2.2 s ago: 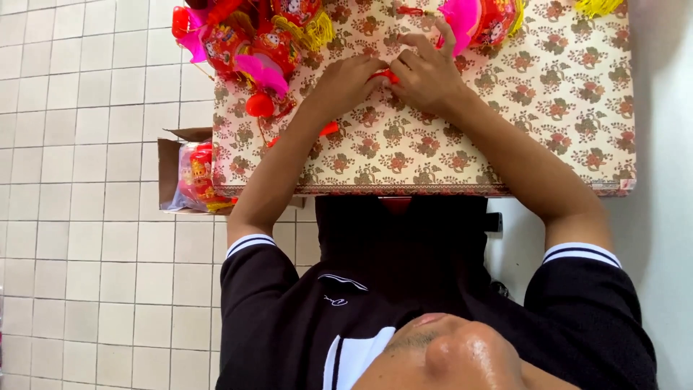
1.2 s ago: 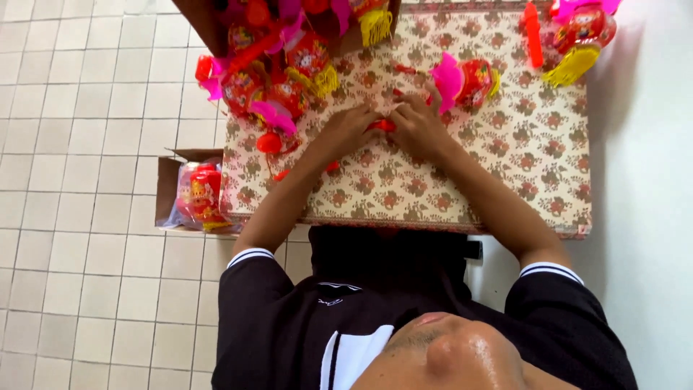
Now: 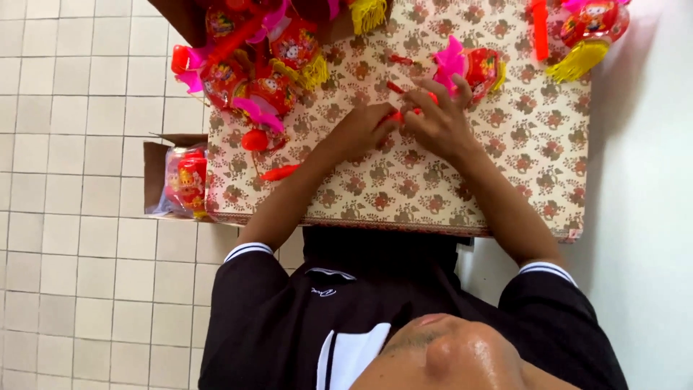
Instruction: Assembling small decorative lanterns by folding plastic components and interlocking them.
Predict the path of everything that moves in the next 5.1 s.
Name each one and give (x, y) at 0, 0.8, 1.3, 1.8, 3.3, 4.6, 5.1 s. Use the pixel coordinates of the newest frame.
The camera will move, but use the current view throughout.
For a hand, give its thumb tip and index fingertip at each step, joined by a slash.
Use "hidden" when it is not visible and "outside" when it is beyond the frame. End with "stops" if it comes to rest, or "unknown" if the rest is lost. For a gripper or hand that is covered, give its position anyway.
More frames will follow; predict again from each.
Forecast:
red plastic handle tube: (388, 117) (381, 109) (391, 114) (395, 113) (366, 98) (380, 113) (379, 109)
left hand: (399, 121)/(398, 119) (395, 115)/(394, 104) (391, 119)/(399, 92) (395, 121)/(399, 96) (368, 106)/(371, 94) (385, 119)/(385, 105) (379, 116)/(380, 101)
right hand: (403, 105)/(411, 117) (395, 107)/(410, 93) (387, 121)/(399, 105) (401, 112)/(402, 106) (434, 136)/(442, 138) (409, 102)/(404, 96) (398, 111)/(397, 103)

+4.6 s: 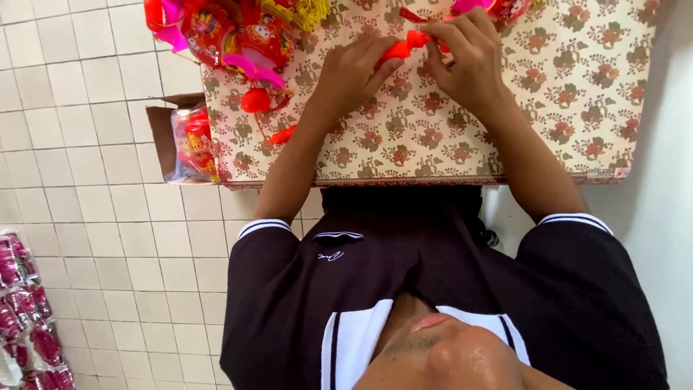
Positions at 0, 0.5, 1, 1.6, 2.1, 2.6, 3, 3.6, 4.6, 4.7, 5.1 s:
red plastic handle tube: (393, 53) (392, 48) (394, 61) (390, 63) (388, 55) (393, 53) (396, 53) (395, 54) (395, 84) (397, 83) (394, 94)
left hand: (399, 61)/(398, 42) (392, 58)/(392, 38) (396, 70)/(404, 44) (401, 81)/(394, 50) (402, 63)/(388, 45) (398, 61)/(390, 47) (396, 54)/(399, 45) (400, 61)/(401, 45) (406, 92)/(405, 73) (403, 83)/(406, 78) (403, 81)/(414, 83)
right hand: (428, 36)/(422, 28) (415, 48)/(412, 38) (403, 56)/(411, 48) (400, 56)/(408, 50) (405, 53)/(413, 46) (409, 47)/(413, 46) (409, 57)/(412, 45) (413, 58)/(408, 43) (413, 78)/(409, 75) (413, 78)/(409, 72) (417, 84)/(413, 72)

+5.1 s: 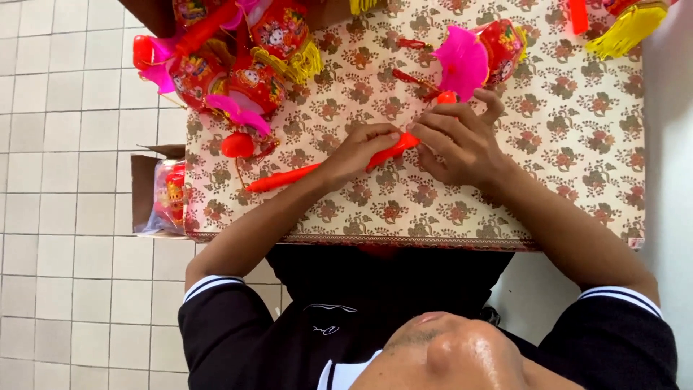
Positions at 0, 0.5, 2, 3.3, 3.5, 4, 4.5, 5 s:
red lantern with pink top and yellow tassel: (488, 54) (488, 54) (488, 54) (488, 54) (488, 54) (488, 54) (466, 72) (467, 57)
red plastic handle tube: (390, 151) (391, 142) (388, 139) (385, 140) (389, 139) (397, 143) (369, 105) (356, 95)
left hand: (399, 138)/(411, 142) (402, 144)/(405, 141) (403, 152)/(393, 128) (404, 147)/(395, 130) (395, 141)/(392, 140) (399, 147)/(388, 140) (376, 109)/(370, 94) (352, 96)/(370, 97)
right hand: (414, 141)/(410, 129) (412, 142)/(409, 130) (405, 142)/(408, 127) (402, 141)/(404, 131) (401, 142)/(403, 133) (400, 150)/(406, 135) (487, 77)/(478, 61) (448, 93)/(473, 33)

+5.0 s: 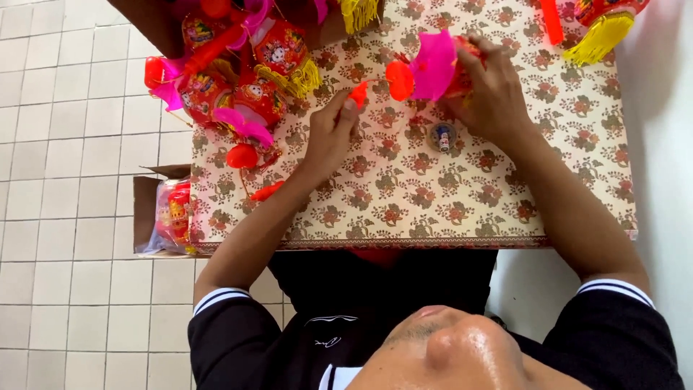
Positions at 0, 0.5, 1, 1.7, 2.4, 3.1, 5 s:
red lantern with pink top and yellow tassel: (453, 67) (429, 100) (397, 126) (353, 93) (367, 104) (361, 95) hidden
red plastic handle tube: (353, 102) (344, 122) (351, 126) (327, 117) (333, 119) (329, 114) hidden
left hand: (349, 102)/(366, 104) (337, 95)/(363, 118) (390, 148)/(369, 102) (330, 99)/(324, 88) (356, 108)/(338, 81) (333, 109)/(321, 82) (493, 68)/(470, 83)
right hand: (437, 99)/(456, 43) (448, 90)/(434, 81) (412, 148)/(415, 97) (406, 160)/(403, 155) (413, 147)/(420, 135) (405, 161)/(411, 160) unknown

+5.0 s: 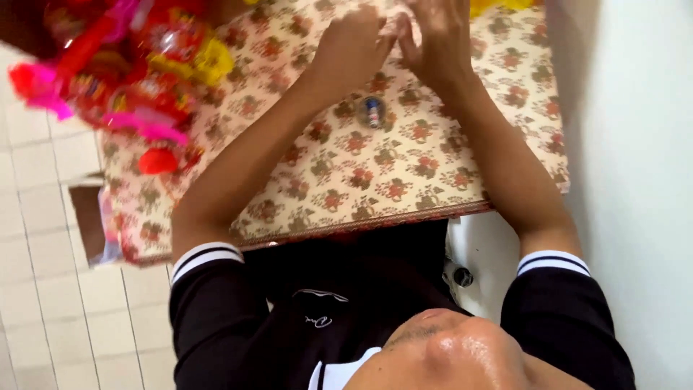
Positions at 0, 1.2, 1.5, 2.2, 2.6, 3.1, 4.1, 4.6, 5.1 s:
red lantern with pink top and yellow tassel: (155, 103) (168, 117) (196, 104) (190, 97) stops
red plastic handle tube: hidden (267, 135) (329, 80) (341, 72) (336, 80) stops
left hand: (395, 27)/(378, 45) (172, 139)/(166, 128) (291, 149)/(265, 120) (329, 79)/(329, 67) (324, 92)/(323, 79) stops

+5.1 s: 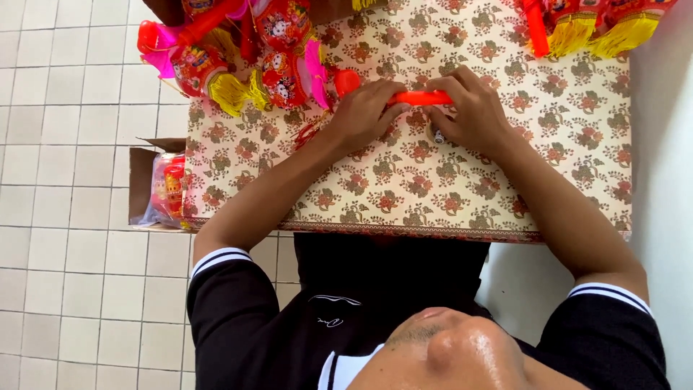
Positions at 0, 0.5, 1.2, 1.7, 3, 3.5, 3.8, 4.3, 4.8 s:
red plastic handle tube: (429, 97) (428, 97) (440, 88) (379, 94) (404, 118) (409, 122) (410, 116) (431, 100) (447, 100)
small blue and white battery: (439, 134) (439, 134) (439, 134) (444, 120) (446, 102) (436, 109) hidden hidden hidden
left hand: (406, 103)/(406, 93) (405, 100)/(406, 96) (405, 101)/(414, 78) (379, 84)/(394, 79) (417, 126)/(415, 100) (417, 132)/(421, 107) (418, 127)/(420, 108) (405, 121)/(426, 88) (404, 106)/(409, 82)
right hand: (426, 106)/(429, 86) (427, 102)/(429, 87) (439, 88)/(444, 82) (413, 139)/(411, 121) (447, 107)/(471, 101) (430, 118)/(444, 109) (421, 118)/(426, 105) (439, 101)/(443, 88) (448, 91)/(442, 85)

